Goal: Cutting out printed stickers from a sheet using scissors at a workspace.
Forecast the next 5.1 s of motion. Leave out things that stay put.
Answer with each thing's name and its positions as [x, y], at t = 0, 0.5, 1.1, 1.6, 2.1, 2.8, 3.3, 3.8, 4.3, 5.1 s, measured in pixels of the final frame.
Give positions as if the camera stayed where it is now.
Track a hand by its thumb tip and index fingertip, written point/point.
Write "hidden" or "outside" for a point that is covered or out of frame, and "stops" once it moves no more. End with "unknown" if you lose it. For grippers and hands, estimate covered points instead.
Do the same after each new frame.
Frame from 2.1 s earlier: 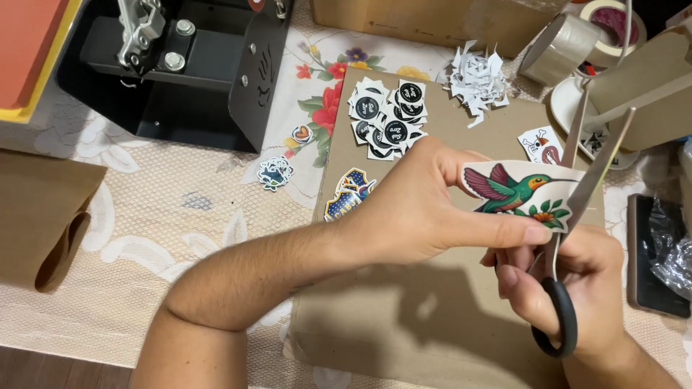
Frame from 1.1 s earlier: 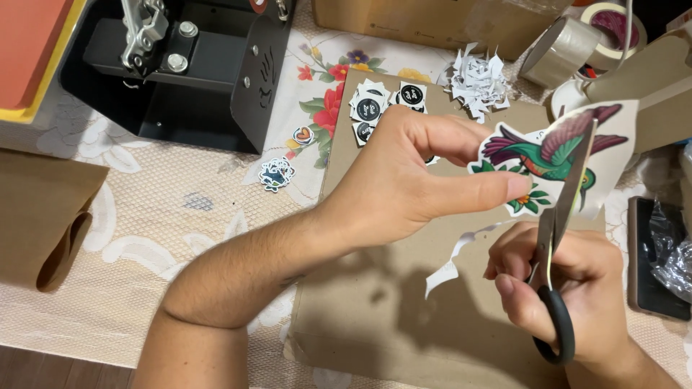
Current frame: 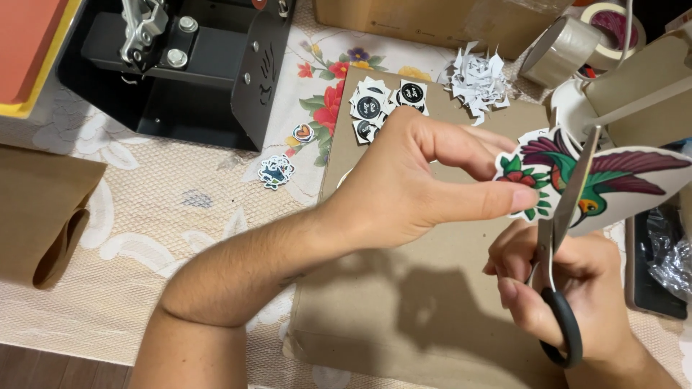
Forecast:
hummingbird and flower sticker: [578, 180] [574, 181] [576, 180] [580, 191] [580, 199] [574, 198] [575, 196] [556, 194] [529, 219] [530, 222]
left hand: [529, 201]/[525, 196] [525, 201]/[503, 208] [527, 204]/[514, 202] [526, 196]/[521, 185] [521, 205]/[504, 204] [518, 207]/[503, 204] [525, 196]/[529, 183] [531, 222]/[537, 204] [548, 200]/[542, 185] [537, 201]/[535, 194]
right hand: [502, 278]/[517, 291] [502, 276]/[520, 292] [506, 276]/[526, 292] [497, 281]/[518, 297] [500, 283]/[515, 297] [498, 284]/[523, 301] [503, 280]/[526, 296] [511, 277]/[540, 290] [494, 279]/[523, 301] [496, 280]/[513, 295]

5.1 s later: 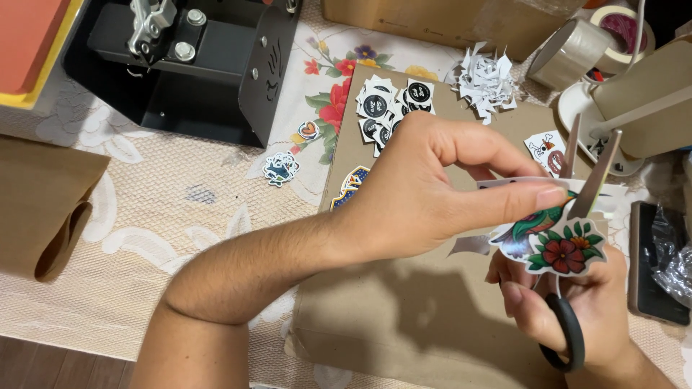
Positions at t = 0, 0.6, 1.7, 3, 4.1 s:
hummingbird and flower sticker: [545, 225] [551, 233] [566, 245] [556, 250] [583, 247]
left hand: [553, 203]/[549, 196] [554, 207]/[549, 204] [558, 225]/[548, 227] [547, 215]/[547, 218] [552, 225]/[547, 227]
right hand: [504, 282]/[521, 297] [509, 280]/[514, 282] [514, 278]/[513, 279] [505, 276]/[503, 275] [506, 274]/[506, 284]

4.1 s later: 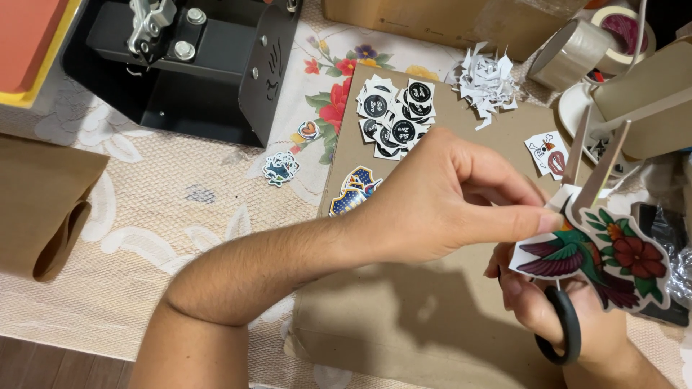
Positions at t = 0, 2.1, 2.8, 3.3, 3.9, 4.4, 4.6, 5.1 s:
hummingbird and flower sticker: [588, 252] [559, 267] [524, 230] [540, 248] [549, 256] [571, 267] [570, 267] [523, 238]
left hand: [556, 229]/[551, 231] [539, 224]/[536, 230] [542, 192]/[534, 194] [546, 211]/[542, 211] [546, 219]/[549, 217] [552, 231]/[552, 233] [551, 234]/[552, 231] [549, 212]/[545, 208]
right hand: [508, 276]/[509, 286] [565, 260]/[530, 234] [512, 277]/[520, 283] [501, 271]/[502, 266] [499, 271]/[523, 266] [502, 259]/[516, 242] [505, 269]/[529, 244] [510, 274]/[521, 282]

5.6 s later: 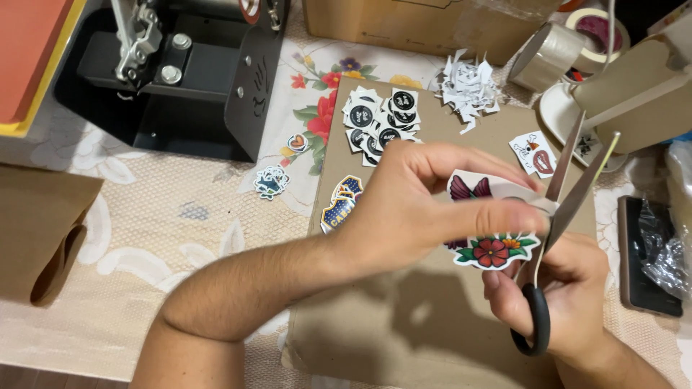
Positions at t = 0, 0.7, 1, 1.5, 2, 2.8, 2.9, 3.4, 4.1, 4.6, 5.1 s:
hummingbird and flower sticker: [495, 219] [507, 198] [506, 189] [506, 178] [498, 175] [505, 187] [504, 187] [502, 192] [508, 187] [512, 183] [527, 182]
black-handled scissors: [544, 236] [547, 231] [541, 235] [534, 236] [523, 237] [530, 244] [530, 243] [529, 246] [538, 243] [539, 246] [550, 243]
left hand: [529, 220]/[526, 204] [524, 207]/[515, 224] [521, 198]/[510, 215] [520, 193]/[517, 188] [516, 190]/[512, 185] [517, 206]/[516, 198] [517, 207]/[516, 200] [520, 209]/[514, 219] [523, 208]/[519, 213] [523, 201]/[497, 216] [523, 203]/[525, 197]
right hand: [490, 271]/[499, 272] [490, 265]/[515, 278] [489, 268]/[510, 284] [482, 268]/[500, 281] [474, 269]/[498, 287] [485, 273]/[504, 287] [483, 273]/[504, 287] [487, 274]/[502, 285] [491, 268]/[512, 287] [492, 268]/[515, 285] [498, 269]/[521, 288]

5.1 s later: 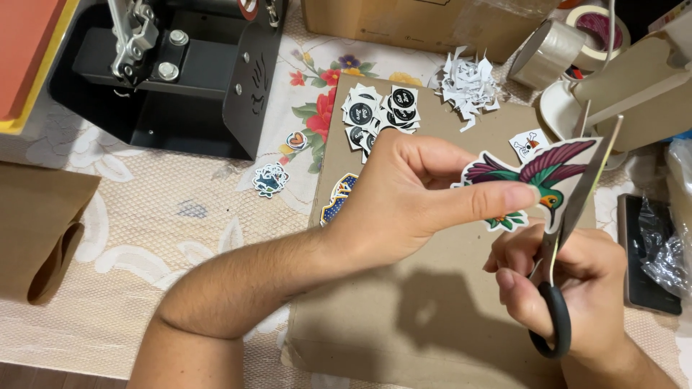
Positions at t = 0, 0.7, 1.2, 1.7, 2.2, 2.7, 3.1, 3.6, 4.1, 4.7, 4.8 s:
hummingbird and flower sticker: [530, 182] [522, 200] [516, 206] [510, 212] [502, 220] [503, 220] [508, 215] [510, 218] [516, 220] [522, 226] [525, 226]
black-handled scissors: [551, 243] [544, 251] [542, 253] [540, 259] [530, 262] [530, 262] [536, 256] [536, 252] [539, 249] [548, 241] [549, 238]
left hand: [526, 203]/[527, 197] [521, 216]/[520, 209] [511, 222]/[497, 222] [504, 226]/[492, 223] [500, 235]/[485, 235] [500, 236]/[483, 238] [508, 207]/[512, 205] [506, 210]/[508, 212] [505, 214]/[510, 212] [508, 225]/[496, 236] [511, 228]/[488, 240]
right hand: [499, 269]/[522, 288] [497, 273]/[514, 284] [498, 281]/[517, 294] [506, 294]/[534, 308] [498, 301]/[529, 308] [498, 296]/[530, 309] [500, 294]/[532, 301] [501, 289]/[522, 296] [503, 285]/[519, 293] [507, 279]/[511, 283] [506, 279]/[514, 284]

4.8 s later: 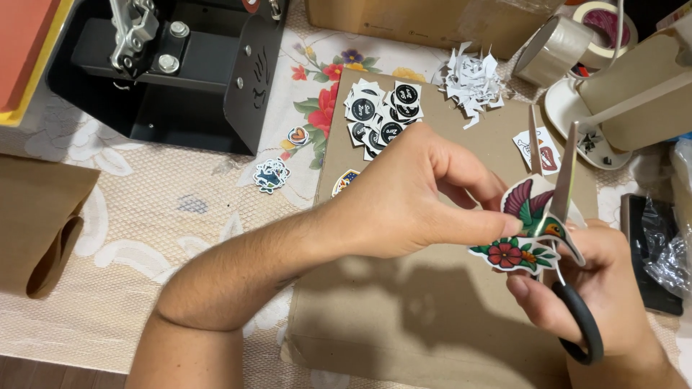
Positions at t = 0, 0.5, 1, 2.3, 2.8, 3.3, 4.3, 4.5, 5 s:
hummingbird and flower sticker: [531, 225] [535, 231] [542, 234] [536, 256] [535, 251] [523, 229] [510, 228] [504, 232] [501, 216]
black-handled scissors: [554, 238] [555, 235] [555, 236] [554, 253] [559, 249] [565, 248] [555, 247] stops
left hand: [516, 227]/[493, 239] [523, 234]/[507, 245] [528, 244]/[523, 243] [519, 262]/[521, 251] [519, 255]/[518, 250] [511, 225]/[513, 218] [504, 223]/[503, 219] [501, 227]/[489, 227] [502, 206]/[497, 205]
right hand: [509, 278]/[517, 283] [510, 279]/[526, 284] [507, 275]/[546, 290] [506, 297]/[533, 286] [507, 288]/[526, 280] [519, 271]/[530, 274] [510, 271]/[528, 279] [510, 273]/[528, 280] [507, 272]/[540, 289]

